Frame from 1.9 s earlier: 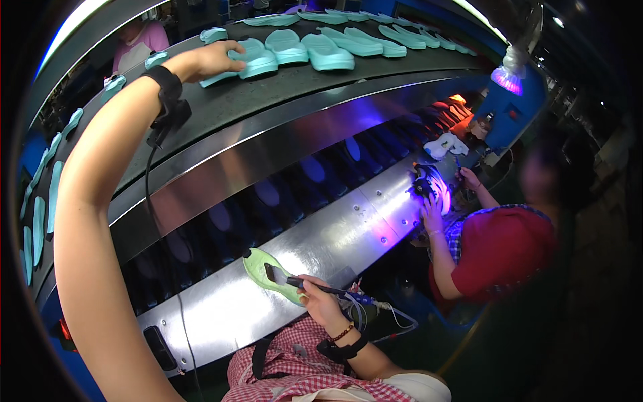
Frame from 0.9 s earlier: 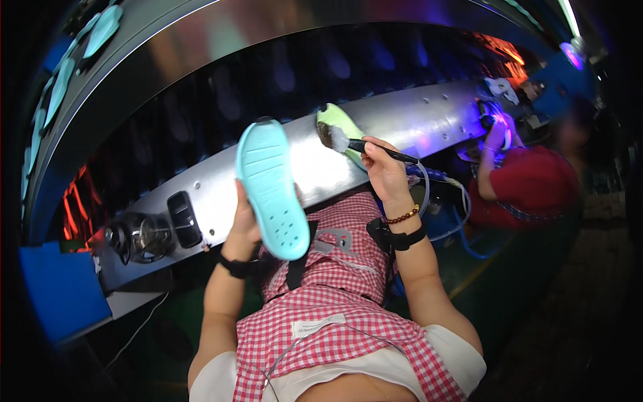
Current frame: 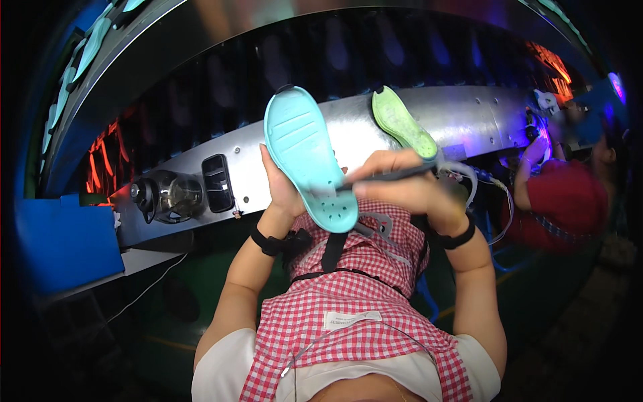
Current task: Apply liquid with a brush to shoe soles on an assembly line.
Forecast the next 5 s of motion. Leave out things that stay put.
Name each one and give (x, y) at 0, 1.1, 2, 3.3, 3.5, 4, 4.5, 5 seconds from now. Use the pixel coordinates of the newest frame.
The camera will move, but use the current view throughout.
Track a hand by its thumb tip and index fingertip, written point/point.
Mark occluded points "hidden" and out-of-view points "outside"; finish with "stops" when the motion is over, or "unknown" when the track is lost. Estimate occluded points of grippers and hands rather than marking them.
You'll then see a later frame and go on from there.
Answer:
black-handled brush with feed tube: (374, 179) (389, 189) (399, 223) (388, 222) (368, 198) (378, 182) (368, 177) (379, 177)
turquoise shoe sole: (308, 159) (263, 134) (359, 184) (300, 160) (303, 157) (275, 136) (279, 147) (307, 111)
left hand: (259, 147)/(315, 132) (201, 154)/(261, 99) (331, 169)/(354, 167) (239, 151)/(299, 123) (240, 144)/(306, 108) (197, 140)/(269, 88) (243, 120)/(270, 115) (265, 153)/(307, 124)
right hand: (361, 192)/(352, 180) (377, 203)/(366, 190) (400, 231)/(387, 226) (379, 232)/(369, 221) (357, 208)/(347, 191) (385, 188)/(374, 175) (358, 182)/(353, 171) (382, 178)/(375, 167)

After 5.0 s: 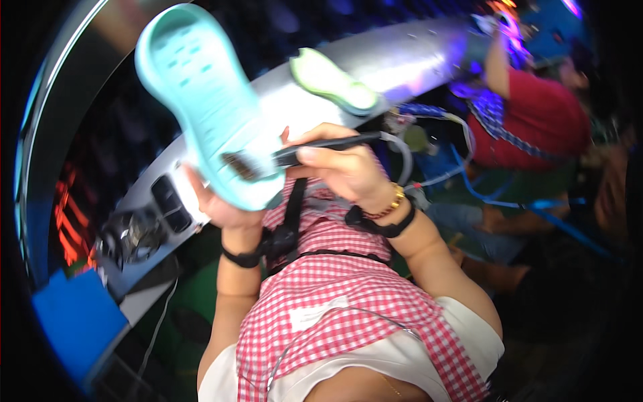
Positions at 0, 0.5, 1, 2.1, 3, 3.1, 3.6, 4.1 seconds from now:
black-handled brush with feed tube: (303, 153) (310, 179) (304, 163) (353, 172) (337, 106) (329, 105) (315, 179) (346, 109)
turquoise shoe sole: (211, 109) (223, 99) (223, 113) (271, 166) (271, 145) (270, 144) (233, 131) hidden
left hand: (183, 169)/(216, 121) (174, 158)/(202, 119) (170, 158)/(203, 117) (233, 160)/(257, 157) (238, 155)/(265, 142) (238, 161)/(267, 146) (191, 158)/(217, 140) unknown
right hand: (307, 153)/(296, 143) (292, 188)/(281, 177) (297, 177)/(281, 163) (359, 180)/(337, 177) (326, 108)/(323, 95) (314, 102)/(311, 87) (331, 157)/(301, 168) (376, 101)/(348, 100)

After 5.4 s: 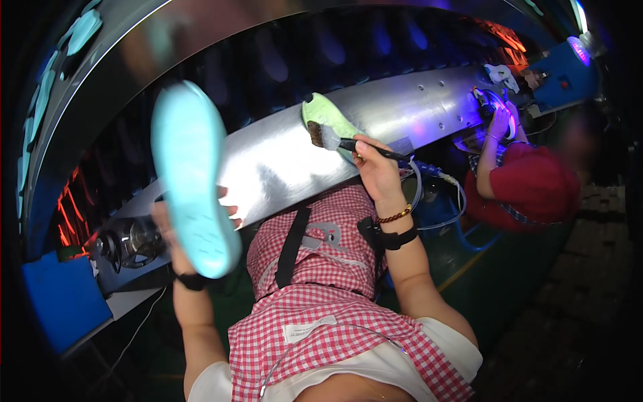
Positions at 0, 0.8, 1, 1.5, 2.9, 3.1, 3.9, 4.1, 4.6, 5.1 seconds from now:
black-handled brush with feed tube: (360, 147) (304, 223) (290, 169) (303, 201) (309, 239) (308, 236) (328, 220) (343, 253) (312, 250) (319, 215)
turquoise shoe sole: (194, 179) (233, 183) (253, 192) (220, 182) (259, 131) (281, 153) (257, 209) (250, 201) (241, 188) (229, 188)
left hand: (166, 214)/(214, 182) (197, 182)/(240, 157) (207, 182)/(261, 158) (176, 196)/(217, 153) (211, 171)/(253, 153) (231, 165)/(266, 158) (201, 212)/(237, 194) (172, 201)/(211, 184) (177, 189)/(218, 152) (154, 195)/(197, 146)
right hand: (361, 148)/(356, 138) (286, 232)/(277, 220) (275, 178)/(269, 164) (291, 225)/(276, 208) (308, 253)/(290, 243) (309, 245)/(294, 234) (332, 227)/(319, 219) (346, 264)/(337, 254) (305, 249)/(295, 243) (309, 226)/(300, 213)

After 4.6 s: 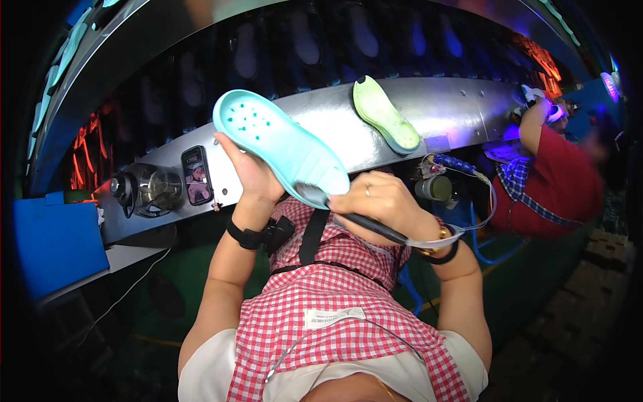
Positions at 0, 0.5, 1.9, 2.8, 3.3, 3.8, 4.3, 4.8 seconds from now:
black-handled brush with feed tube: (354, 217) (371, 177) (363, 174) (409, 193) (419, 121) (404, 150) (407, 143) (414, 140)
turquoise shoe sole: (283, 148) (272, 143) (297, 94) (332, 168) (337, 156) outside (98, 15) (98, 15)
left hand: (215, 137)/(265, 109) (190, 136)/(246, 97) (237, 112)/(282, 89) (305, 145)/(328, 153) (305, 151)/(333, 156) outside outside unknown
right hand: (346, 216)/(339, 206) (358, 188)/(352, 172) (355, 187)/(346, 172) (402, 200)/(387, 195) (411, 120)/(407, 110) (411, 153)/(404, 141) (413, 144)/(406, 135) (413, 144)/(411, 131)

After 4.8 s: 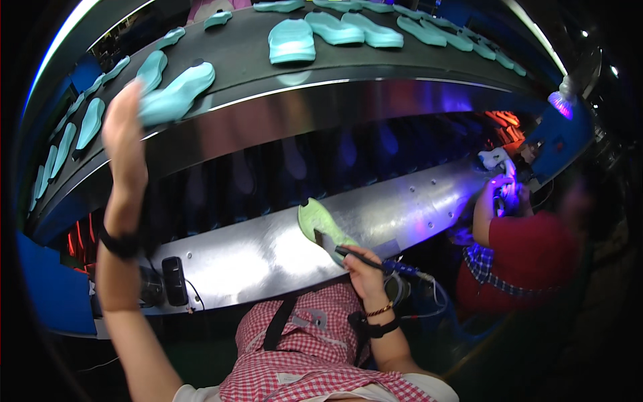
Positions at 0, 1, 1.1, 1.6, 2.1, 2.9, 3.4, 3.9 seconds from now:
black-handled brush with feed tube: (350, 254) (265, 272) (268, 302) (277, 300) (285, 317) (286, 325) (299, 317) (309, 328)
turquoise shoe sole: (175, 95) (258, 276) (239, 270) (248, 280) (203, 266) (268, 274) (260, 300) (228, 282)
left hand: (134, 88)/(142, 85) (228, 263)/(261, 255) (212, 260)/(245, 249) (216, 264)/(257, 253) (169, 268)/(209, 236) (237, 271)/(264, 264) (237, 287)/(265, 286) (190, 252)/(229, 257)
right hand: (348, 259)/(346, 246) (257, 275)/(253, 262) (262, 305)/(256, 295) (268, 311)/(260, 298) (285, 324)/(274, 311) (283, 335)/(274, 325) (306, 325)/(292, 317) (314, 339)/(306, 326)

